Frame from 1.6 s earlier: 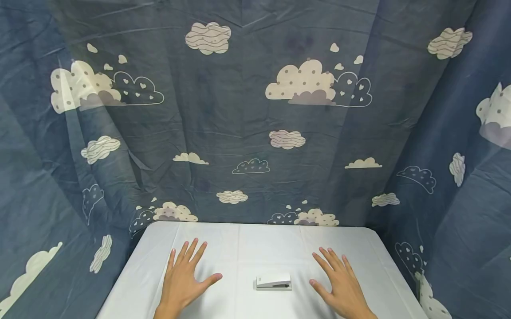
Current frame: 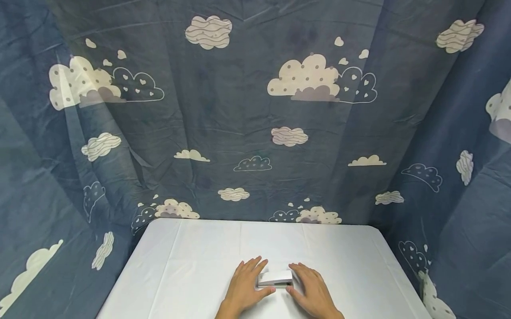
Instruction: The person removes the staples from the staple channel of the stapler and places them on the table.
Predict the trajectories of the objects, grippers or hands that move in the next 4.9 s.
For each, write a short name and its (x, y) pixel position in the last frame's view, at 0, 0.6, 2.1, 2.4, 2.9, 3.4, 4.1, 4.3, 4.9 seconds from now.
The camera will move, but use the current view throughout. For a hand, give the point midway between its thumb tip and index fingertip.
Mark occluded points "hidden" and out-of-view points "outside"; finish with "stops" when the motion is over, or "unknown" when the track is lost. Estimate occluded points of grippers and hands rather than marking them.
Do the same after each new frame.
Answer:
white stapler: (275, 278) (278, 279) (280, 276) (278, 280) (269, 279) stops
left hand: (278, 271) (285, 274) (289, 268) (284, 265) (268, 263) (254, 265) (246, 273) (246, 273) (258, 268)

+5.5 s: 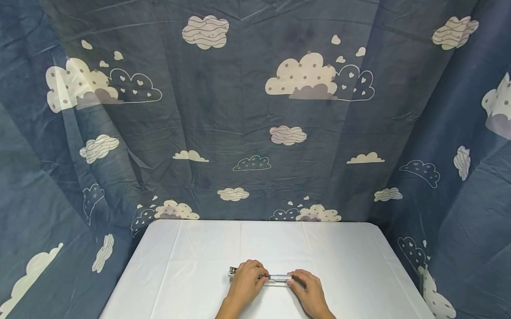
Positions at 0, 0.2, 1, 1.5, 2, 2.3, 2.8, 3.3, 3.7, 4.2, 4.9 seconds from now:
silver strip of staples: hidden hidden hidden hidden (275, 277) (277, 277) (276, 276) (275, 273) (266, 268) (253, 261) (226, 259)
left hand: (275, 276) (276, 278) (279, 278) (279, 276) (281, 275) (283, 274) (281, 273) (280, 271) (272, 266) (258, 261) (230, 259)

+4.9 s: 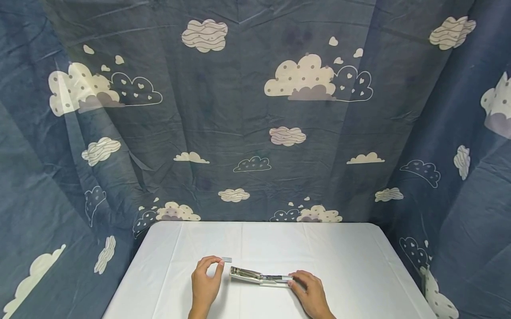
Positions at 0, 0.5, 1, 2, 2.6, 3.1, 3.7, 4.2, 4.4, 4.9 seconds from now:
silver strip of staples: (227, 260) (222, 267) (217, 272) (215, 275) stops
left hand: (231, 260) (225, 266) (221, 270) (218, 275) (216, 276) (216, 274) (226, 262) (247, 255) (255, 255) (273, 261)

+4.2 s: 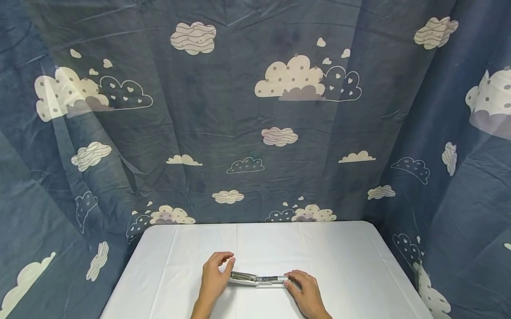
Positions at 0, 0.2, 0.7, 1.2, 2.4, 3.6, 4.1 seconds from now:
white stapler: (260, 280) (260, 280) (262, 280) (271, 280) stops
left hand: (242, 255) (250, 255) (268, 261) (278, 267) (285, 279) stops

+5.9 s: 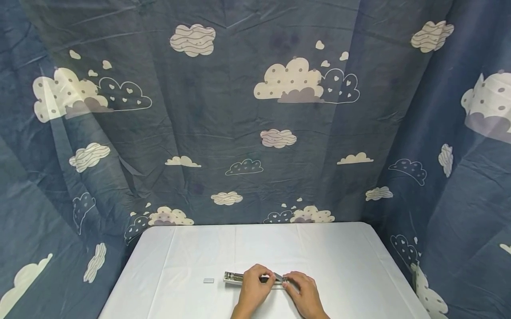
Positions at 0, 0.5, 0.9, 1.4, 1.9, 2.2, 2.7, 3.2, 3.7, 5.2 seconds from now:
silver strip of staples: (278, 276) (272, 270) (262, 265) (246, 260) (233, 259) (225, 261) (209, 267) (200, 278) (197, 281) (195, 278)
left hand: (282, 274) (276, 269) (266, 264) (251, 259) (237, 258) (229, 260) (213, 268) (205, 277) (201, 280) (198, 276)

